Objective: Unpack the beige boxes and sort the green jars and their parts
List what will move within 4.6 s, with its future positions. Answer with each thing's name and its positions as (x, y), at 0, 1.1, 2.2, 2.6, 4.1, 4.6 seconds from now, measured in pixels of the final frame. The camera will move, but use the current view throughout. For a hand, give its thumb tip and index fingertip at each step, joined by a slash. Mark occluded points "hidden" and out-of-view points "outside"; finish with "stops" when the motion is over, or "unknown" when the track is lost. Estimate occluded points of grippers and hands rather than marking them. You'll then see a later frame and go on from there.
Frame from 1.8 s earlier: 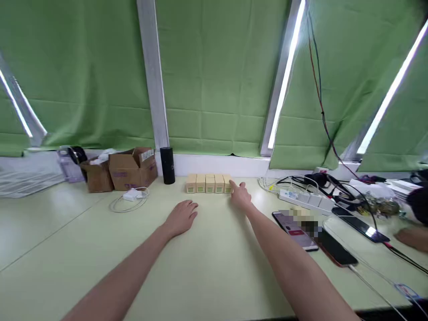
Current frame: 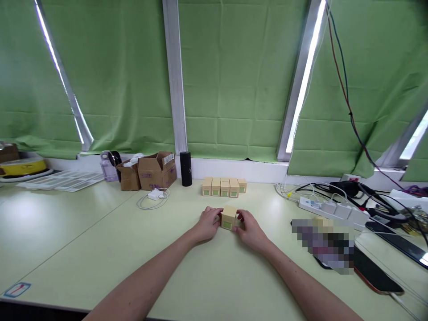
left hand: (220, 222)/(226, 212) (225, 224)/(225, 210) (233, 226)/(226, 209) (226, 214)/(233, 205) (230, 220)/(234, 213) (231, 220)/(233, 212)
right hand: (236, 227)/(235, 215) (242, 225)/(236, 218) (237, 227)/(235, 211) (237, 221)/(241, 203) (240, 223)/(241, 206) (240, 222)/(240, 206)

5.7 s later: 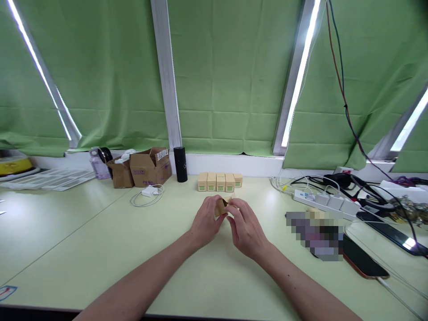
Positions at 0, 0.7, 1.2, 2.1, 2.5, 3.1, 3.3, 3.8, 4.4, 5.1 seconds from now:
small beige box with green label: (221, 207) (226, 205) (225, 205) (227, 208) (227, 208) (224, 201) (217, 196) (213, 196) (215, 194) (227, 202)
small green jar with white end: hidden hidden (226, 203) (229, 206) (231, 207) (240, 202) (244, 202) (239, 211) (237, 214) (238, 217)
clear plastic holder with small yellow part: hidden hidden hidden hidden hidden (237, 201) (241, 202) (238, 215) (237, 217) (238, 221)
left hand: (223, 212)/(223, 200) (224, 212)/(226, 196) (224, 212)/(225, 193) (226, 214)/(230, 196) (226, 213)/(232, 197) (220, 208)/(224, 190) (215, 204)/(215, 186) (212, 193)/(208, 188) (210, 194)/(217, 193) (217, 196)/(222, 191)
right hand: (234, 218)/(223, 210) (245, 206)/(236, 198) (242, 207)/(234, 200) (235, 208)/(233, 209) (238, 204)/(237, 208) (247, 194)/(247, 200) (250, 192)/(251, 197) (241, 203)/(241, 207) (239, 207)/(238, 207) (233, 203)/(230, 201)

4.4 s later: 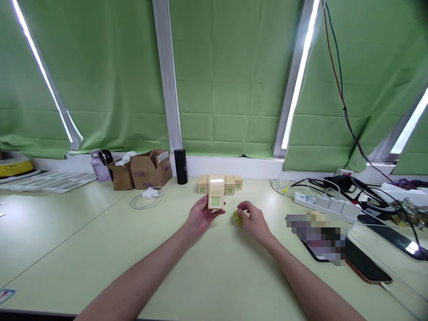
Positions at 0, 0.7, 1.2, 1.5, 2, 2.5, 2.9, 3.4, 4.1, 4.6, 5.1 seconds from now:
small beige box with green label: (216, 196) (228, 205) (232, 200) (231, 199) (231, 203) (231, 202) (233, 204) (233, 204) (233, 206) (234, 208) (230, 203)
left hand: (211, 196)/(217, 195) (217, 199)/(222, 194) (230, 213)/(227, 196) (231, 213)/(227, 196) (230, 212)/(227, 197) (230, 219)/(227, 198) (227, 212)/(229, 200) (233, 217)/(229, 202) (218, 202)/(227, 203) (224, 206)/(225, 212) (224, 206)/(221, 208)
right hand: (240, 209)/(238, 210) (233, 206)/(231, 204) (238, 202)/(236, 201) (237, 202)/(237, 202) (235, 206)/(234, 201) (239, 202)/(235, 205) (240, 200)/(239, 205) (238, 202)/(233, 208) (238, 203)/(234, 207) (237, 206)/(236, 210) (237, 206)/(235, 203)

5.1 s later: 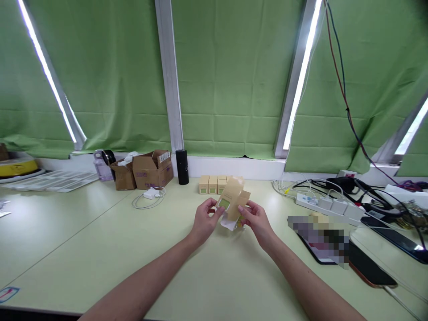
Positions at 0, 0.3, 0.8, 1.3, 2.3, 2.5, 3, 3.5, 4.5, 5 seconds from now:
small beige box with green label: (231, 204) (232, 208) (212, 185) (190, 204) (185, 206) stops
small green jar with white end: (240, 221) (240, 221) (240, 221) (240, 221) (240, 221) (239, 219) (241, 218) (250, 202) (237, 207) (234, 211)
clear plastic holder with small yellow part: (239, 224) (239, 224) (239, 224) (239, 224) (239, 224) (239, 224) (240, 223) (244, 203) (237, 212) (234, 217)
left hand: (225, 206)/(222, 209) (215, 208)/(221, 208) (204, 195)/(201, 197) (186, 200)/(183, 204) (180, 197)/(172, 205) (181, 200)/(173, 206) (183, 193)/(177, 197) (211, 204)/(211, 206) (226, 209)/(226, 205) (224, 209)/(224, 212)
right hand: (238, 207)/(236, 203) (240, 211)/(242, 202) (239, 208)/(243, 203) (241, 208)/(244, 203) (246, 214)/(246, 207) (246, 224)/(242, 211) (243, 228)/(242, 216) (252, 204)/(246, 201) (233, 218)/(244, 196) (231, 222)/(238, 200)

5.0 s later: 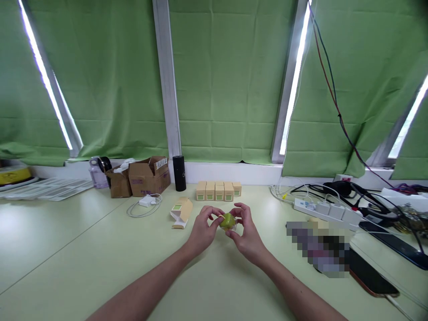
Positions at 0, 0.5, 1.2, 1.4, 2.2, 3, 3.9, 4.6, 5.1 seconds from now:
small green jar with white end: (227, 221) (224, 217) (210, 209) (211, 209) (213, 211) (213, 211) (222, 221) (234, 211) (229, 217)
clear plastic holder with small yellow part: (230, 226) (231, 225) (258, 202) (261, 206) (259, 214) stops
left hand: (221, 217)/(221, 220) (217, 212)/(216, 215) (209, 206)/(205, 210) (209, 207)/(205, 212) (211, 208)/(207, 212) (212, 209)/(207, 213) (220, 222)/(216, 223) (214, 207)/(213, 221) (225, 219)/(222, 206)
right hand: (228, 231)/(234, 208) (230, 231)/(235, 209) (259, 209)/(259, 192) (263, 214)/(262, 195) (263, 219)/(261, 203) (262, 217)/(260, 201) (231, 227)/(221, 215) (239, 211)/(233, 213) (232, 222)/(230, 215)

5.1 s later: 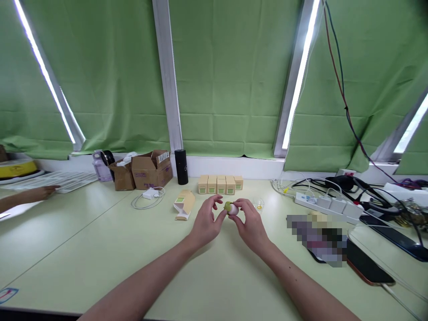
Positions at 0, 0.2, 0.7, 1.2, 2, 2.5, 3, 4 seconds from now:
left hand: (227, 211)/(223, 199) (229, 213)/(231, 204) (228, 213)/(232, 207) (226, 214)/(230, 207) (223, 212)/(231, 210) (225, 211)/(229, 206) (229, 216)/(229, 199) (227, 221)/(226, 207)

